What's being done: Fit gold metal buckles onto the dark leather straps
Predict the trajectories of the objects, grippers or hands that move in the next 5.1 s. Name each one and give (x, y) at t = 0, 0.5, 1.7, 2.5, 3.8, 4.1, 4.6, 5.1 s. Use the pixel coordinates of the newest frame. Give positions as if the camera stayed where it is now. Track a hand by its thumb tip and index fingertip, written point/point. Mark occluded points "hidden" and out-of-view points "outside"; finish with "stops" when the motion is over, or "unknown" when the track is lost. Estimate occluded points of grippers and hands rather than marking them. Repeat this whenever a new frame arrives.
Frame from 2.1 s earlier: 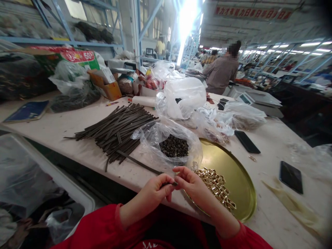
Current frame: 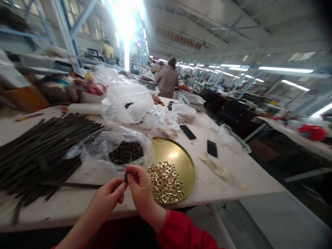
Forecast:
dark leather strap with gold buckle: (122, 182) (123, 185) (122, 200) (123, 217) (124, 236) (127, 236) (124, 238) (127, 239)
small dark leather loop: (126, 176) (128, 180) (126, 195) (129, 214) (128, 235) (130, 235) (125, 237) (128, 238)
left hand: (130, 182)/(127, 187) (129, 187)/(126, 188) (126, 195)/(129, 178) (125, 223)/(130, 207) (126, 239)/outside (127, 237)/outside (121, 244)/outside (126, 245)/outside
right hand: (131, 178)/(128, 170) (130, 182)/(129, 174) (128, 194)/(122, 191) (130, 211)/(134, 209) (133, 230)/(130, 228) (134, 231)/(128, 224) (134, 235)/(131, 228) (137, 231)/(130, 231)

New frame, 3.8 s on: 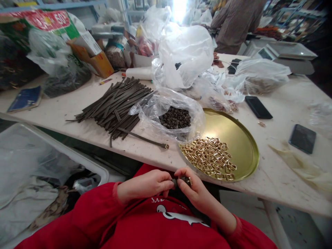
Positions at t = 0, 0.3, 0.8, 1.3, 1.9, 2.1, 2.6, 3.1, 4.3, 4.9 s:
dark leather strap with gold buckle: (174, 183) (176, 184) (175, 185) (177, 187) (163, 167) (159, 144) (141, 140) (144, 139) stops
dark leather strap: hidden hidden hidden hidden hidden hidden hidden (96, 104) (148, 150) (156, 154)
left hand: (174, 185)/(169, 195) (175, 184)/(172, 192) (171, 187)/(168, 194) (174, 189)/(169, 196) (160, 165)/(159, 170) (156, 144)/(156, 146) (114, 102)/(113, 103) (109, 103)/(110, 101) (157, 140)/(162, 139) (164, 151)/(167, 151)
right hand: (179, 181)/(176, 178) (181, 183)/(175, 175) (183, 187)/(179, 180) (186, 184)/(178, 181) (167, 170)/(165, 167) (165, 150)/(164, 145) (164, 150)/(163, 142) (166, 158)/(161, 151) (177, 118)/(177, 118) (182, 136)/(179, 131)

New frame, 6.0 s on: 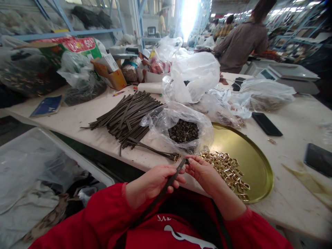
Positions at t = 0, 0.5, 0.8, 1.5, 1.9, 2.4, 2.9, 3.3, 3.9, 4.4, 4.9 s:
dark leather strap: (167, 185) (170, 173) (169, 181) (166, 192) (166, 194) (171, 183) (176, 164) (179, 173) (185, 167) (181, 163) (176, 161)
gold metal buckle: hidden hidden hidden hidden hidden hidden hidden hidden (196, 167) (189, 166) (188, 163)
small dark leather loop: (187, 160) (186, 162) (184, 167) (189, 171) (179, 179) hidden hidden hidden hidden hidden hidden
left hand: (178, 172)/(184, 173) (176, 169)/(178, 173) (179, 176)/(183, 178) (178, 185)/(179, 170) (177, 185)/(184, 175) (185, 173)/(187, 180) (186, 158)/(186, 164) (189, 169)/(188, 174) (195, 169)/(192, 168) (192, 167)/(185, 169) (186, 163)/(182, 168)
right hand: (189, 160)/(187, 158) (189, 161)/(187, 158) (185, 165)/(184, 163) (190, 170)/(188, 166) (189, 169)/(186, 174) (189, 160)/(191, 171) (221, 153)/(219, 152) (212, 154)/(212, 154) (199, 171)/(195, 170) (194, 172)/(190, 170) (189, 165)/(189, 167)

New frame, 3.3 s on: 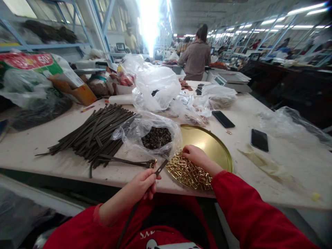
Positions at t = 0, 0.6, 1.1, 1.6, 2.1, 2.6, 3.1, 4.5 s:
dark leather strap: (150, 181) (153, 174) (149, 172) (146, 170) (150, 174) (153, 175) (151, 174) (152, 171)
gold metal buckle: hidden (162, 172) (157, 173) (156, 170) (156, 175) (155, 180) (157, 174) (159, 172)
left hand: (159, 175)/(160, 180) (161, 174)/(160, 174) (159, 173)/(155, 176) (155, 169)/(153, 175) (154, 177)/(156, 175) (154, 180)/(154, 180) (154, 176)/(154, 177) (156, 172)/(156, 177)
right hand: (184, 154)/(184, 155) (164, 175)/(162, 174) (162, 177)/(158, 176) (156, 171)/(159, 173) (156, 178)/(157, 178) (154, 182)/(158, 185) (155, 177)/(159, 179) (161, 178)/(160, 182)

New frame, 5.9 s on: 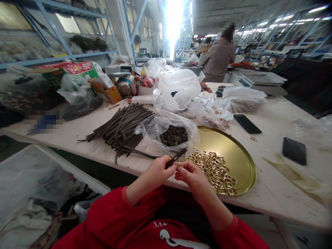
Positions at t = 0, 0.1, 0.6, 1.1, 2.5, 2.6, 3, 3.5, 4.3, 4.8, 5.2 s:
dark leather strap: (170, 163) (170, 164) (169, 165) (170, 167) (171, 167) (170, 167) (169, 169) (172, 171) (169, 177) stops
gold metal buckle: (177, 164) (177, 165) (176, 165) (178, 167) (175, 166) (174, 166) (173, 169) (174, 173) (174, 175) stops
left hand: (175, 167)/(171, 171) (175, 167)/(172, 171) (175, 167)/(172, 172) (176, 170)/(174, 173) (172, 170)/(174, 172) (172, 170)/(173, 172) (173, 171)/(172, 177) (174, 173)/(170, 180) (173, 179)/(175, 186) stops
right hand: (178, 167)/(178, 170) (177, 168)/(178, 170) (178, 170)/(178, 168) (178, 170)/(178, 172) (176, 165)/(178, 165) (175, 165)/(176, 165) (175, 166)/(176, 172) (182, 177)/(176, 175) (181, 176)/(177, 181) (180, 180)/(179, 178) (176, 177)/(182, 174)

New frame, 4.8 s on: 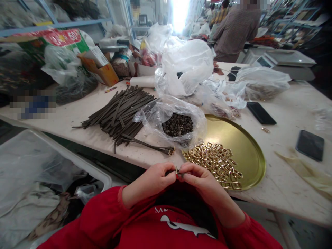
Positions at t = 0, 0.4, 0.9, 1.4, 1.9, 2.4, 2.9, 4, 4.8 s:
dark leather strap: (171, 172) (172, 172) (174, 172) (174, 174) (174, 171) (180, 176) (170, 154) (171, 141) (169, 152)
gold metal buckle: (177, 171) (178, 171) (177, 172) (176, 172) (178, 170) (183, 177) hidden (169, 154) hidden
small dark leather loop: hidden hidden hidden hidden hidden hidden (182, 129) (179, 140) (177, 151)
left hand: (177, 174)/(176, 180) (178, 173)/(177, 180) (175, 174)/(174, 181) (175, 178)/(175, 184) (173, 176)/(177, 181) (181, 183)/(193, 169) (172, 154)/(175, 156) (175, 142)/(177, 142) (175, 154)/(177, 153)
right hand: (183, 177)/(182, 174) (179, 173)/(186, 169) (184, 177)/(180, 174) (183, 175)/(181, 174) (184, 176)/(178, 172) (186, 172)/(185, 165) (181, 133)/(180, 131) (182, 143)/(178, 144) (181, 154)/(176, 152)

